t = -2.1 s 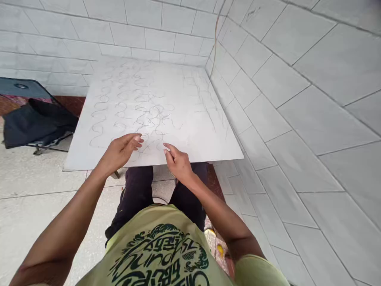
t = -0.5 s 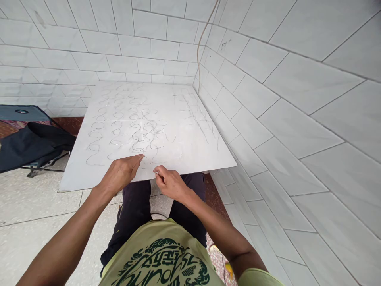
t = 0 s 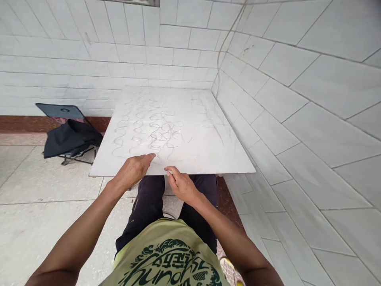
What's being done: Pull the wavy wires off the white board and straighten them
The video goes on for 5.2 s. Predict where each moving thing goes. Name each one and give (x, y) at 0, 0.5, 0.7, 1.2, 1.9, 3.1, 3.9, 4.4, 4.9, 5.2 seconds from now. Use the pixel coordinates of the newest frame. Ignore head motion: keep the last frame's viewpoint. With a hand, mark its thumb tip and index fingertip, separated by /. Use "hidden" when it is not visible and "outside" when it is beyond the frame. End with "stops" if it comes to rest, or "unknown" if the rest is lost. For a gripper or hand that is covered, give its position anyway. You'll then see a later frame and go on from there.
thin wavy wire: (160, 162) (153, 173) (151, 175) (152, 173) (156, 171) (174, 167) (193, 106) (195, 107) hidden hidden
left hand: (148, 162)/(155, 157) (138, 174)/(147, 166) (137, 175)/(144, 167) (138, 171)/(143, 163) (142, 171)/(147, 162) (164, 159)/(153, 170) (170, 176)/(176, 168) unknown
right hand: (168, 174)/(163, 169) (162, 189)/(158, 179) (162, 193)/(157, 184) (163, 191)/(159, 182) (168, 190)/(166, 180) (186, 182)/(183, 178) (194, 102)/(192, 105) (192, 106)/(194, 109) (189, 110)/(189, 112) (181, 120)/(179, 120)

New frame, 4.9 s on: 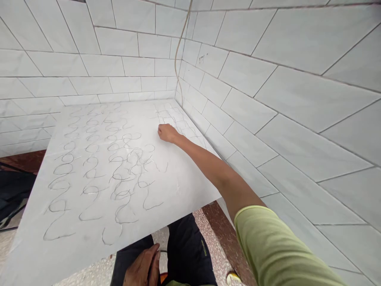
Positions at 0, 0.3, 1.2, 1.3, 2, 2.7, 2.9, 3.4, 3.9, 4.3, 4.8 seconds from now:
thin wavy wire: hidden (144, 138) (154, 146) (152, 154) (132, 208) (130, 216) (129, 217) (134, 223) (126, 231) (116, 236) (122, 237)
left hand: (158, 261)/(162, 248) (162, 259)/(166, 245) (159, 269)/(162, 252) (129, 260)/(129, 243) (121, 219)/(129, 219) (122, 222)/(128, 218) (121, 220)/(127, 225) (131, 230)/(136, 241) (119, 234)/(127, 241) (102, 251)/(115, 248) (109, 252)/(121, 255)
right hand: (159, 133)/(159, 134) (152, 146)/(149, 146) (157, 148)/(154, 147) (155, 155)/(153, 154) (150, 203)/(139, 200) (142, 218)/(130, 222) (141, 218)/(129, 221) (142, 217)/(134, 218) (142, 226)/(132, 221) (143, 227)/(123, 237) (144, 227)/(146, 236)

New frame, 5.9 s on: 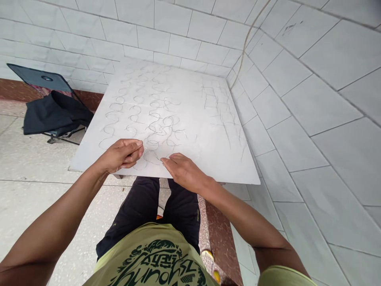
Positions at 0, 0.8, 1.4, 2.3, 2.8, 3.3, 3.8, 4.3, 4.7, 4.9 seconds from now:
thin wavy wire: (152, 151) (156, 160) (156, 159) (157, 157) (160, 158) (159, 162) (171, 169) (169, 172) (168, 166) (165, 164)
left hand: (142, 143)/(140, 156) (148, 151)/(145, 163) (155, 153)/(155, 164) (156, 161)/(156, 153) (151, 152)/(155, 154) (153, 157)/(154, 161) (146, 141)/(155, 153) (160, 159)/(162, 154) (159, 163)/(162, 165) (158, 165)/(160, 165)
right hand: (168, 165)/(160, 164) (163, 173)/(160, 170) (159, 165)/(153, 165) (162, 166)/(156, 155) (175, 158)/(163, 164) (166, 172)/(160, 171) (174, 170)/(168, 171) (170, 175)/(165, 175) (168, 169)/(163, 155) (167, 167)/(162, 153)

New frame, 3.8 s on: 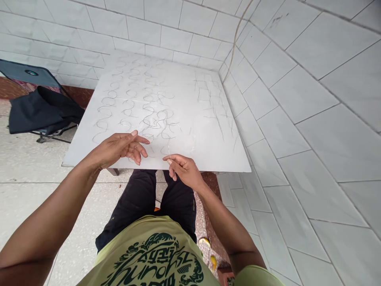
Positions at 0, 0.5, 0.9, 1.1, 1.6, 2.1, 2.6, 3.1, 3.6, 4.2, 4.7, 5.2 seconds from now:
thin wavy wire: (166, 160) (164, 164) (163, 158) (160, 155) (160, 156) (167, 154) (169, 156) (184, 151) (200, 116) (200, 96) stops
left hand: (140, 132)/(150, 145) (155, 151)/(157, 146) (154, 155)/(157, 157) (154, 156)/(155, 157) (155, 148)/(157, 152) (156, 146)/(158, 149) (155, 142)/(157, 150) (153, 143)/(156, 150) (161, 177)/(163, 183) (157, 190)/(162, 190) unknown
right hand: (169, 160)/(164, 162) (166, 165)/(161, 167) (163, 160)/(158, 147) (162, 158)/(157, 145) (159, 158)/(154, 147) (167, 154)/(163, 149) (168, 156)/(163, 151) (183, 147)/(179, 146) (203, 111)/(201, 114) (200, 97)/(200, 97) (207, 106)/(204, 110) (187, 132)/(186, 130)

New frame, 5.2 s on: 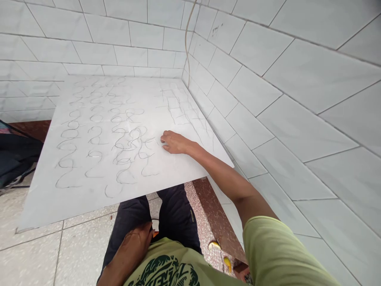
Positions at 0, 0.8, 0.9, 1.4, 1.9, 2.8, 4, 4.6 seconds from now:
thin wavy wire: (158, 144) (166, 152) (167, 153) (173, 156) (176, 151) (183, 175) (159, 207) (155, 206)
left hand: (151, 233)/(153, 226) (153, 234)/(155, 230) (153, 234)/(155, 229) (156, 236)/(158, 233) (156, 237)/(158, 231) (160, 236)/(161, 230) (153, 206)/(160, 209) (152, 206)/(154, 223)
right hand: (165, 147)/(163, 145) (172, 153)/(170, 157) (172, 155)/(171, 159) (175, 170)/(170, 163) (173, 165)/(173, 155) (189, 187)/(183, 182) (165, 218)/(161, 207) (162, 205)/(158, 208)

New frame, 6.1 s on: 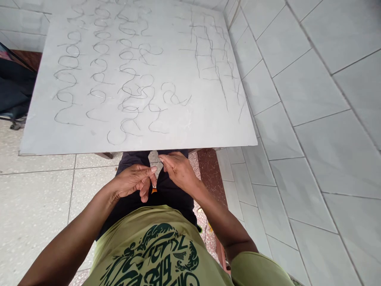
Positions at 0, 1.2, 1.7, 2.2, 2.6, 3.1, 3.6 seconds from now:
thin wavy wire: (158, 167) (151, 164) (146, 169) (150, 165) (151, 165) stops
left hand: (155, 167)/(155, 185) (146, 164)/(148, 172) (142, 171)/(142, 178) (146, 164)/(147, 170) (144, 162)/(146, 169) (145, 162)/(146, 168) (149, 166)/(150, 172)
right hand: (163, 160)/(157, 160) (157, 174)/(152, 161) (155, 174)/(151, 173) (165, 170)/(154, 167) (168, 173)/(159, 164) (166, 177)/(159, 164) (159, 173)/(158, 161)

